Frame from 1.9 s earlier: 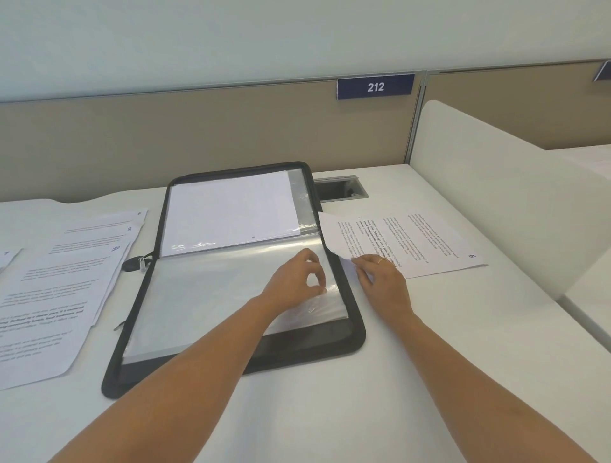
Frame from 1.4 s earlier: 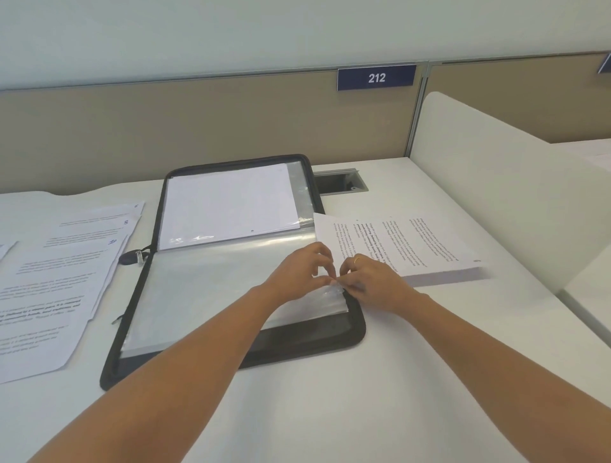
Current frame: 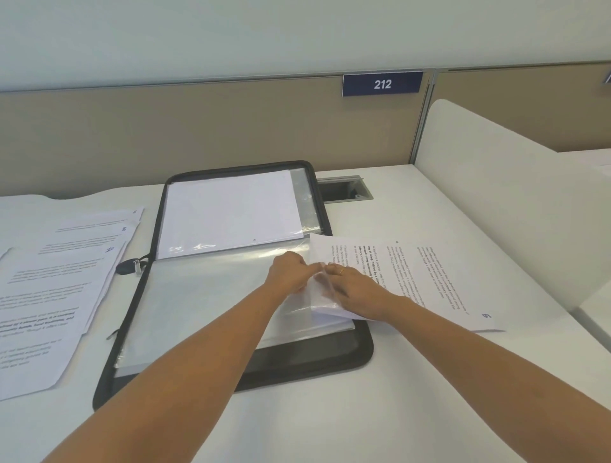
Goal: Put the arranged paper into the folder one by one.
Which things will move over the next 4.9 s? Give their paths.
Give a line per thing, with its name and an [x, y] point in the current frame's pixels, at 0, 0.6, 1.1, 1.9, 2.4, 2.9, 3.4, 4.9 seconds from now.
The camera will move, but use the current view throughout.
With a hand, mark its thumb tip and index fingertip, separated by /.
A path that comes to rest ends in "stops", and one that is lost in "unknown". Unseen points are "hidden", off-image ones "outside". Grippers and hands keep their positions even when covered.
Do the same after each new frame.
printed paper sheet numbered 5: [403, 281] [404, 283] [401, 283] [379, 270] [378, 272] [378, 270] [373, 274] [297, 281]
left hand: [322, 262]/[307, 276] [324, 270]/[313, 276] [317, 266]/[313, 282] [287, 245]/[288, 258] [297, 306]/[293, 265] [297, 313]/[293, 267] [291, 296]/[293, 269] [331, 315]/[321, 274]
right hand: [320, 289]/[314, 277] [317, 294]/[318, 258] [316, 284]/[308, 263] [298, 284]/[296, 256] [293, 287]/[289, 252] [308, 317]/[292, 266] [305, 289]/[301, 270] [377, 266]/[371, 263]

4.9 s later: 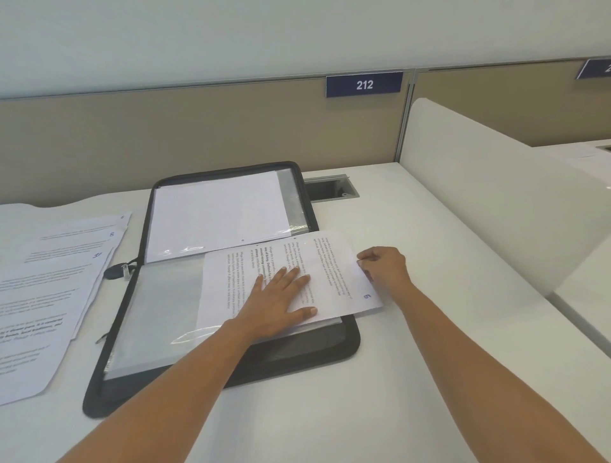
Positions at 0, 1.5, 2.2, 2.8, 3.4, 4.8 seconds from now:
printed paper sheet numbered 5: [284, 279] [221, 297] [212, 298] [211, 294] [209, 230] [225, 211]
clear plastic folder sleeve: [225, 302] [224, 301] [224, 298] [223, 292] [222, 226] [236, 210]
left hand: [317, 309]/[309, 271] [275, 287]/[270, 267] [277, 309]/[267, 286] [239, 308]/[242, 309] [211, 197]/[221, 200] [188, 297]/[190, 283]
right hand: [363, 261]/[358, 258] [305, 283]/[313, 271] [309, 278]/[317, 267] [306, 256]/[314, 253] [249, 272]/[240, 258] [229, 260]/[237, 253]

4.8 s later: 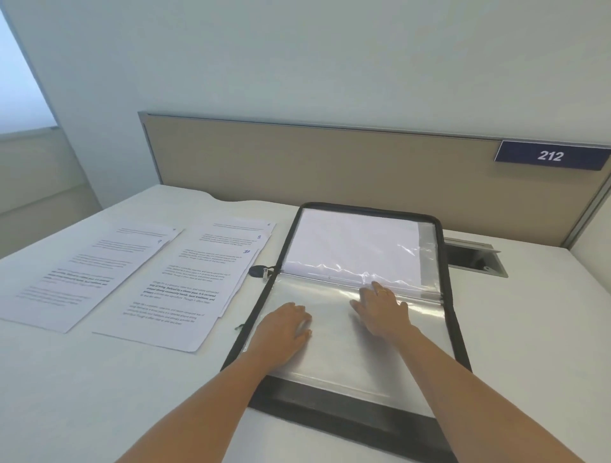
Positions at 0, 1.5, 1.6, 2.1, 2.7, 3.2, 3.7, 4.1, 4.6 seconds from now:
printed paper sheet numbered 6: [243, 225] [243, 225] [239, 228] [239, 223] [258, 226] [291, 236] [350, 260] [366, 305] [443, 334]
left hand: [311, 322]/[313, 307] [193, 245]/[209, 236] [190, 245]/[208, 235] [199, 248]/[209, 236] [185, 244]/[204, 236] [202, 252]/[203, 238] [246, 280]/[250, 265] [302, 318]/[303, 294] [357, 350]/[342, 320]
right hand: [353, 299]/[359, 293] [260, 225]/[275, 226] [261, 224]/[268, 229] [258, 219]/[262, 221] [261, 235]/[268, 238] [323, 226]/[320, 227] [382, 288]/[390, 274] [413, 334]/[428, 333] [495, 374]/[521, 377]

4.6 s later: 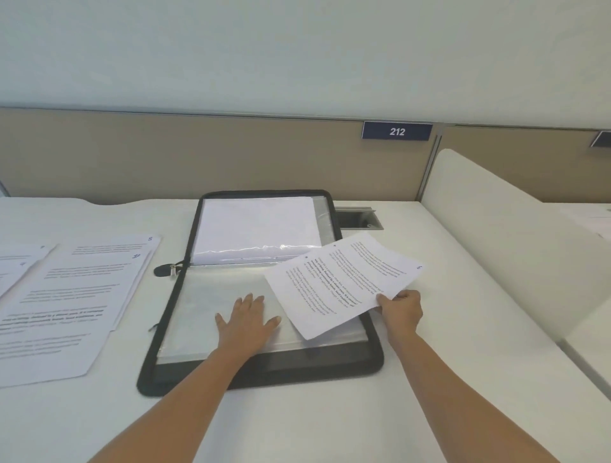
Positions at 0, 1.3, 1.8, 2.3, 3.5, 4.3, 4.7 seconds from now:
printed paper sheet numbered 6: [342, 281] [419, 288] [431, 287] [434, 286] [437, 287] [429, 297] [425, 291]
left hand: [277, 313]/[261, 292] [299, 318]/[291, 304] [367, 334]/[351, 320] [352, 321]/[348, 325] [346, 325]/[340, 321] [362, 321]/[362, 318] [354, 319]/[361, 320]
right hand: [380, 299]/[395, 296] [384, 310]/[379, 293] [386, 305]/[380, 300] [383, 305]/[381, 295] [386, 305]/[379, 297] [370, 327]/[355, 321] [372, 313]/[353, 312]

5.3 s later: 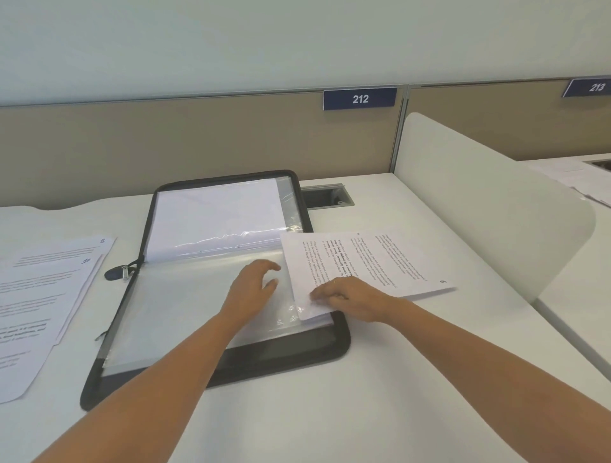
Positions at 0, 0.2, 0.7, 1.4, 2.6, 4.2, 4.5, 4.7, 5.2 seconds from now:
printed paper sheet numbered 6: [363, 267] [364, 268] [368, 273] [371, 276] [377, 283] hidden [352, 266] [353, 268] [341, 271]
left hand: [274, 277]/[278, 267] [278, 293]/[268, 272] [278, 282]/[269, 275] [298, 284]/[283, 286] [281, 271]/[279, 282] [305, 258]/[302, 271] [276, 256]/[276, 264] [279, 282]/[279, 266] [286, 306]/[284, 265]
right hand: [325, 297]/[311, 297] [311, 299]/[304, 293] [293, 293]/[293, 273] [301, 285]/[307, 259] [297, 295]/[300, 267] unknown

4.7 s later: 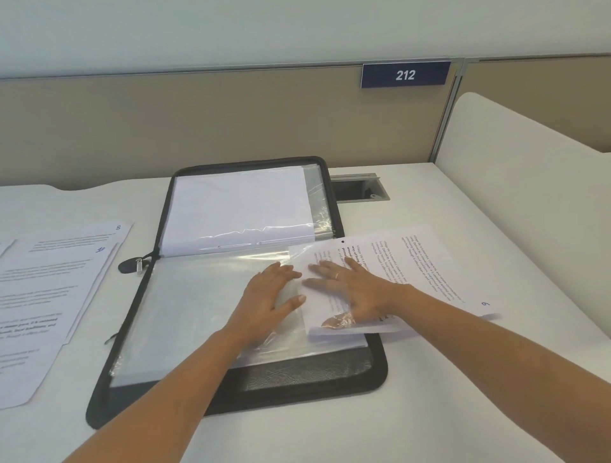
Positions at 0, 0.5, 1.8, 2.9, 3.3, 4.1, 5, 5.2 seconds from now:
printed paper sheet numbered 6: [391, 280] [377, 284] [340, 288] [252, 305] [227, 308] [223, 312] [222, 267] [220, 247]
clear plastic folder sleeve: [239, 309] [239, 310] [239, 312] [240, 311] [239, 313] [237, 311] [234, 262] [234, 244]
left hand: [307, 294]/[305, 271] [315, 327]/[312, 272] [331, 342]/[317, 278] [332, 340]/[317, 277] [332, 340]/[316, 275] [313, 356]/[303, 299] [237, 246]/[250, 242] [232, 215]/[244, 211]
right hand: [320, 321]/[301, 277] [311, 322]/[297, 272] [400, 264]/[400, 258] [336, 263]/[334, 263] [315, 268]/[320, 271] [323, 279]/[338, 282] [306, 290]/[312, 302] [256, 289]/[251, 271]

